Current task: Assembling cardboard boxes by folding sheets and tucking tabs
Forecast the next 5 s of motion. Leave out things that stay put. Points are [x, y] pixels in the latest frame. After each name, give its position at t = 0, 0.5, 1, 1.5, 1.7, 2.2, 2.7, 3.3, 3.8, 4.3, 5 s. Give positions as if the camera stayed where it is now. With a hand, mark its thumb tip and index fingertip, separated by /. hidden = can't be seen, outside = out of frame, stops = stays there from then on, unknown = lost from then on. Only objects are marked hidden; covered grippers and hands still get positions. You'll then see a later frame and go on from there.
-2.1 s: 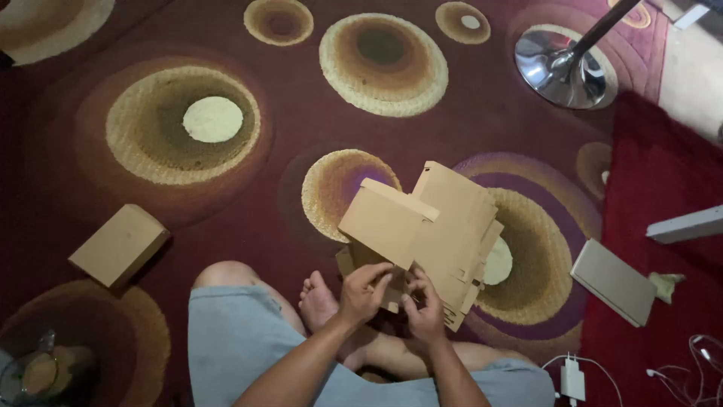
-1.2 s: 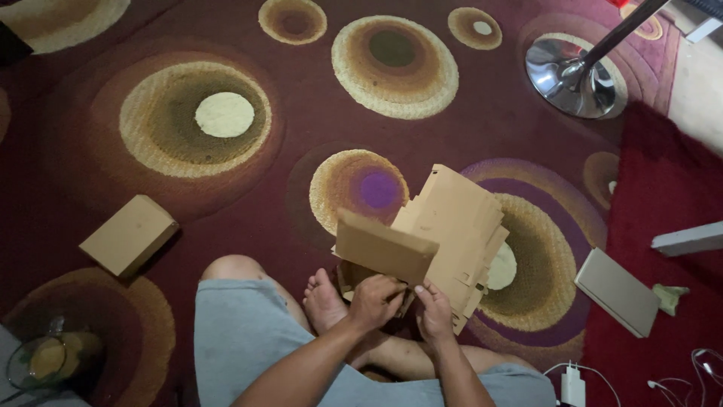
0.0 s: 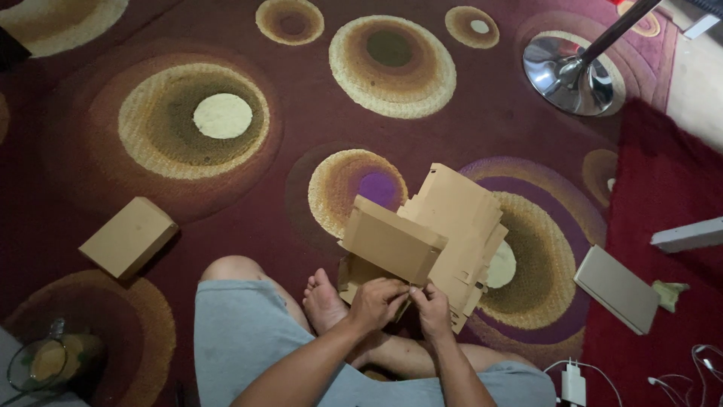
partly folded brown cardboard box: [384, 259] [384, 258] [385, 254] [389, 257] [390, 256] [399, 258] [433, 251] [406, 250] [434, 295] [445, 300] [444, 306]
left hand: [407, 293]/[410, 289] [406, 289]/[408, 285] [403, 286]/[406, 282] [401, 286]/[400, 289] [402, 286]/[403, 284] [406, 297]/[416, 296] [373, 256]/[362, 240] [371, 258]/[359, 242] [414, 308]/[423, 293] [410, 298]/[415, 288] [405, 285]/[407, 281]
right hand: [411, 288]/[409, 285] [413, 290]/[409, 290] [411, 288]/[417, 294] [405, 291]/[405, 279] [405, 289]/[404, 278] [412, 284]/[411, 280] [461, 275]/[460, 268] [460, 277]/[463, 272] [434, 296]/[434, 286] [438, 291]/[448, 282] [423, 298]/[441, 282]

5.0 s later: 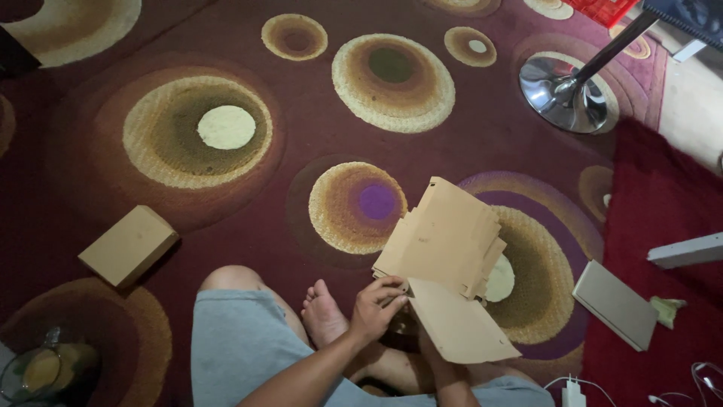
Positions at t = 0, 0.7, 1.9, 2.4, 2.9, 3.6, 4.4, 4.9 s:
partly folded brown cardboard box: [443, 319] [439, 317] [437, 320] [435, 320] [424, 295] [416, 287] [406, 284] [402, 268]
left hand: [405, 298]/[406, 293] [402, 296]/[402, 293] [405, 302]/[413, 296] [400, 299]/[401, 292] [388, 289]/[391, 275] [378, 278]/[382, 265] [382, 270]/[382, 263] [408, 295]/[402, 271]
right hand: [422, 311]/[440, 295] [431, 330]/[448, 311] [446, 338]/[457, 320] [409, 282]/[421, 271] [437, 284]/[446, 273] [439, 288]/[447, 287] [429, 294]/[444, 279] [412, 294]/[424, 294]

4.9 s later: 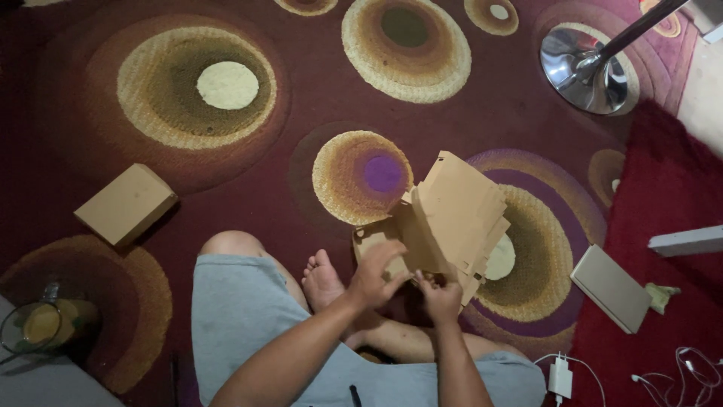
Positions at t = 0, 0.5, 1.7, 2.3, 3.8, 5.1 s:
partly folded brown cardboard box: [404, 243] [380, 248] [379, 243] [378, 243] [374, 241] [373, 250]
left hand: [410, 271]/[406, 247] [425, 300]/[411, 279] [409, 273]/[403, 269] [407, 275]/[408, 277] [400, 261]/[402, 261] [410, 273]/[409, 274]

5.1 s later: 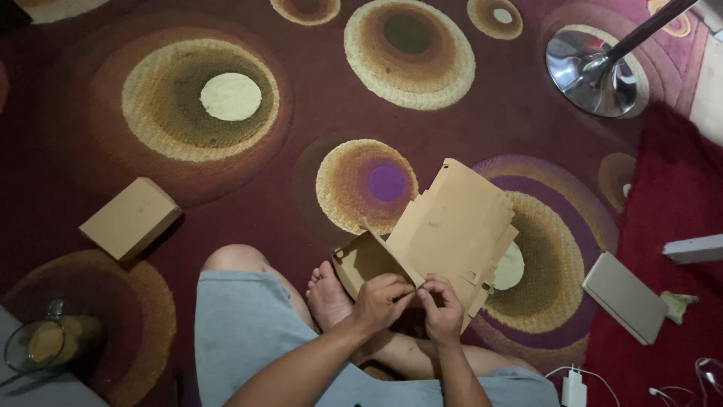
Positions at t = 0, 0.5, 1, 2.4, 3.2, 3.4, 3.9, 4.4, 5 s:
right hand: [423, 290]/[424, 289] [423, 289]/[422, 293] [421, 293]/[421, 296] [420, 292]/[417, 293] [417, 293]/[416, 294] [417, 293]/[418, 295] [416, 295]/[417, 297] stops

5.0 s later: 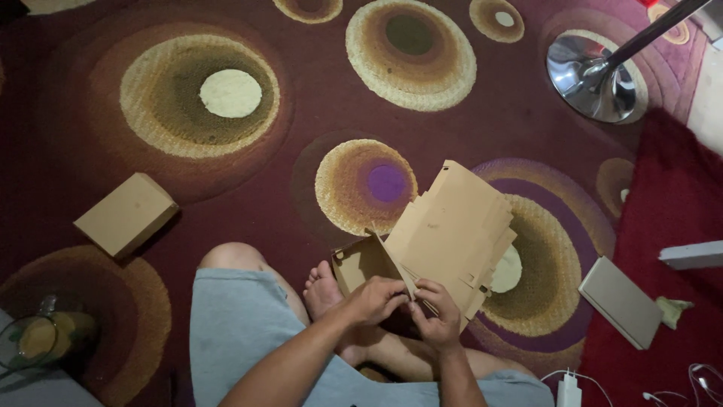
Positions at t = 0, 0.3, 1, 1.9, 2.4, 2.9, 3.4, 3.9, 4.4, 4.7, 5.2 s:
left hand: [408, 297]/[414, 295] [404, 298]/[397, 300] [403, 298]/[399, 299] [402, 298]/[400, 298] [404, 297]/[399, 298] [405, 293]/[398, 293] [406, 295]/[410, 292] [405, 289]/[403, 294] [405, 292]/[413, 286] [404, 291]/[412, 283] [406, 289]/[403, 295]

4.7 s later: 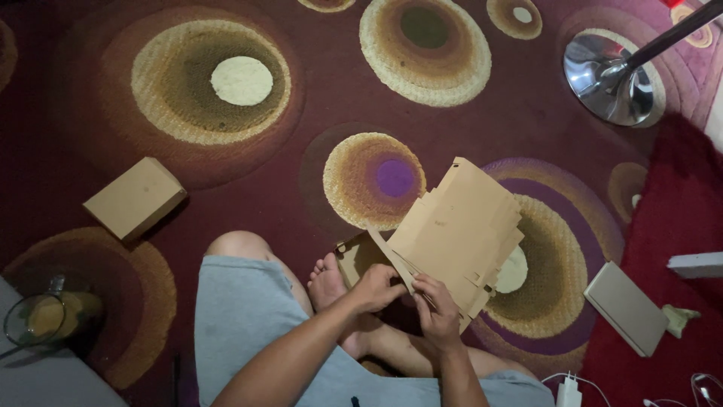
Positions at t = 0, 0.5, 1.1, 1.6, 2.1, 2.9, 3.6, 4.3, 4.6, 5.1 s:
partly folded brown cardboard box: [378, 258] [378, 255] [380, 254] [380, 253] [381, 253] [414, 277] stops
left hand: [410, 287]/[418, 279] [412, 285]/[409, 291] [414, 288]/[412, 291] [414, 286]/[412, 287] [415, 284]/[414, 283] [399, 257]/[393, 236] [387, 249]/[395, 242] [388, 250]/[395, 244] stops
right hand: [417, 294]/[414, 283] [420, 291]/[421, 282] [421, 289]/[424, 282] [424, 289]/[426, 278] [427, 288]/[430, 275] [444, 281]/[456, 269] [458, 280]/[470, 269] [456, 280]/[468, 270] [457, 280]/[469, 270] [448, 287]/[454, 280]

